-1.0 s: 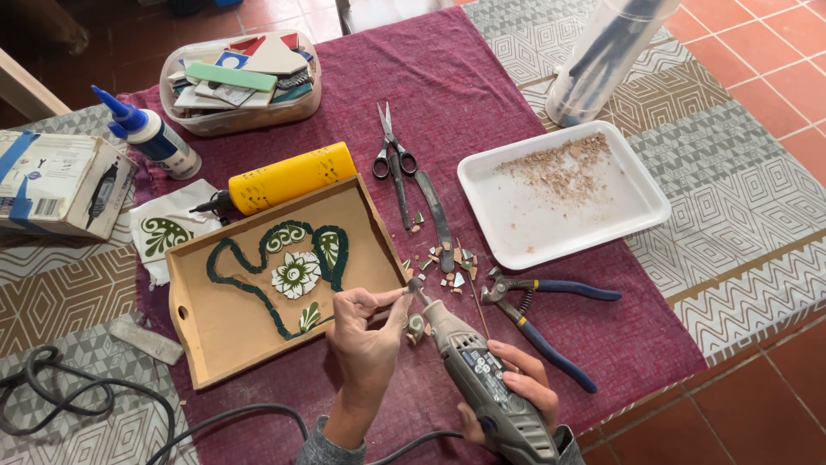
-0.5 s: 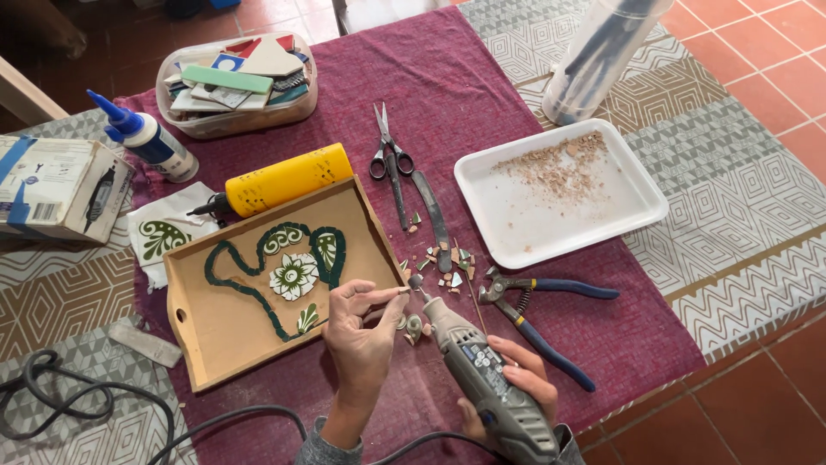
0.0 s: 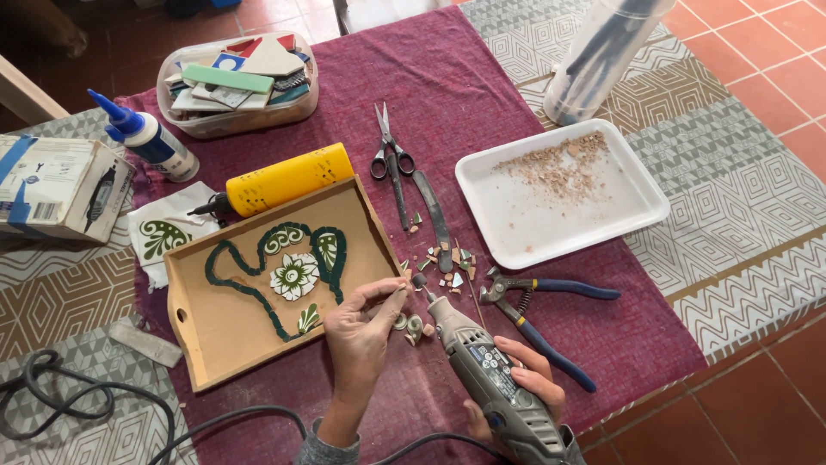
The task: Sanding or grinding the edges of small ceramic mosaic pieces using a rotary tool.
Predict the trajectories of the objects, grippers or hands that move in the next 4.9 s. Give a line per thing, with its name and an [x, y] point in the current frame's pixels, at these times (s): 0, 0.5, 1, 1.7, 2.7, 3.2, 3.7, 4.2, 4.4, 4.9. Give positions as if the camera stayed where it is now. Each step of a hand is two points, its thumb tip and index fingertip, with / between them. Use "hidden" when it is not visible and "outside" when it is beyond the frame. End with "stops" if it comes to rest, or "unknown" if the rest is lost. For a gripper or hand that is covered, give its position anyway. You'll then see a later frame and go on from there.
left hand: [405, 298]/[400, 281] [406, 298]/[375, 280] [404, 300]/[371, 289] [404, 303]/[371, 292] [407, 300]/[398, 285] [407, 299]/[374, 279] stops

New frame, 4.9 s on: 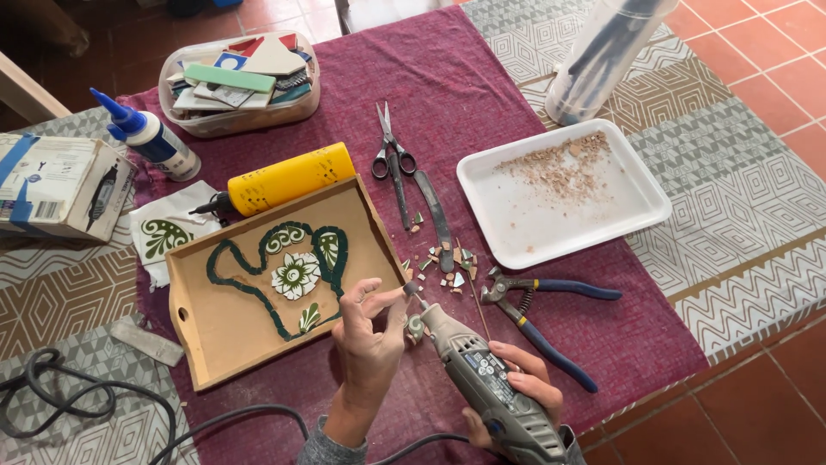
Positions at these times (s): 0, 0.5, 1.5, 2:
gray rotary tool: [484, 382] [493, 379] [493, 380] [512, 372]
left hand: [405, 300]/[376, 281] [407, 300]/[374, 281] [410, 302]/[376, 280] [410, 301]/[408, 276]
right hand: [464, 414]/[515, 378] [468, 407]/[519, 369] [469, 407]/[520, 372] [483, 393]/[539, 360]

